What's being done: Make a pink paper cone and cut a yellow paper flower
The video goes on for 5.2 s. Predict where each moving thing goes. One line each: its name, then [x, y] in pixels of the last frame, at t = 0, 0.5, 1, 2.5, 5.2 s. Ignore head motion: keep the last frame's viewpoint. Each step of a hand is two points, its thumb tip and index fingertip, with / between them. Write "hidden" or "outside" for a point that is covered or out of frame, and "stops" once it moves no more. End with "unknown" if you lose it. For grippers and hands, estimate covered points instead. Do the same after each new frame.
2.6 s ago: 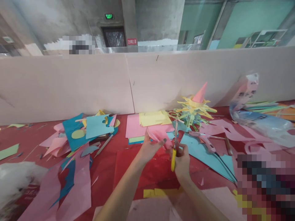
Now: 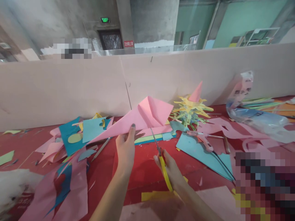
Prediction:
pink paper sheet for the cone: [141, 117] [145, 118] [150, 122] stops
left hand: [134, 126]/[135, 125] [139, 126]/[140, 125] [145, 130]/[146, 128] stops

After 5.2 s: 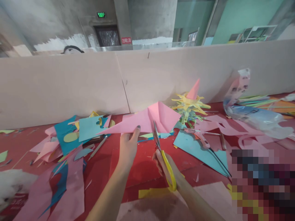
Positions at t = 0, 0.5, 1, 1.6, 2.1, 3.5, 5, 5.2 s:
pink paper sheet for the cone: [146, 121] [145, 121] [144, 121] [145, 121] [148, 125] [148, 125] [154, 130] [154, 130]
scissors with yellow and red handles: hidden [161, 153] [161, 152] [161, 153] hidden [164, 151] [168, 152] [169, 152]
left hand: [140, 127]/[141, 127] [139, 127]/[141, 127] [138, 126]/[140, 126] [139, 126]/[140, 127] [147, 129]/[148, 132] [146, 129]/[148, 131] [153, 134]/[156, 137] [153, 134]/[156, 137]

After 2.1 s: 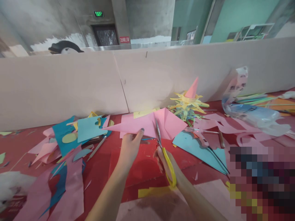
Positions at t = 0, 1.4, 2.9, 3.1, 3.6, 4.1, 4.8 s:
pink paper sheet for the cone: [147, 125] [147, 124] [153, 130] [153, 130] [152, 130] [147, 129] [153, 134]
scissors with yellow and red handles: hidden [163, 150] [167, 151] [168, 151] [167, 151] [166, 149] [173, 146]
left hand: [145, 129]/[147, 132] [145, 129]/[147, 130] [152, 133]/[155, 136] [152, 133]/[155, 136] [152, 133]/[154, 135] [147, 131]/[149, 131] [151, 135]/[151, 136]

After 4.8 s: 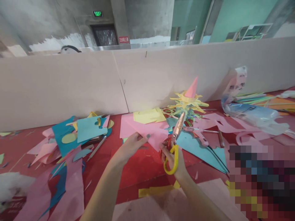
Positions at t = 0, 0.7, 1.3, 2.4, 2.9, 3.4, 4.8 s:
pink paper sheet for the cone: [153, 134] [152, 131] [163, 135] [160, 143] [159, 143] [159, 142] [132, 128]
scissors with yellow and red handles: [173, 145] [172, 142] [185, 137] [182, 139] [180, 141] [181, 143] [158, 152]
left hand: [151, 135]/[151, 136] [125, 121]/[127, 122] [140, 144]/[142, 139] [155, 150]/[153, 156] [159, 143]/[155, 147] [160, 144]/[154, 147] [130, 132]/[126, 136]
right hand: [160, 143]/[163, 147] [162, 143]/[165, 147] [174, 137]/[179, 145] [168, 140]/[177, 148] [163, 142]/[171, 149] [165, 141]/[172, 147] [154, 152]/[157, 151]

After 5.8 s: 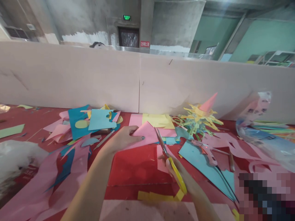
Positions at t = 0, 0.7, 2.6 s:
scissors with yellow and red handles: [169, 159] hidden [164, 163]

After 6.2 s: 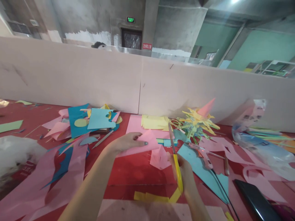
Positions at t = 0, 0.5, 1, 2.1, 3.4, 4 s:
pink paper sheet for the cone: [145, 141] [155, 146] [166, 155] [157, 156] [144, 149] [144, 149]
scissors with yellow and red handles: [175, 157] [190, 171] [202, 178] stops
left hand: [148, 144]/[146, 137] [160, 145]/[156, 142] [164, 162]/[166, 146] [146, 142]/[153, 142] [134, 142]/[138, 141] [133, 142]/[137, 140]
right hand: [168, 155]/[171, 164] [191, 170]/[191, 168] [186, 155]/[179, 153] [159, 165]/[161, 168] [192, 154]/[188, 157] [206, 154]/[209, 167]

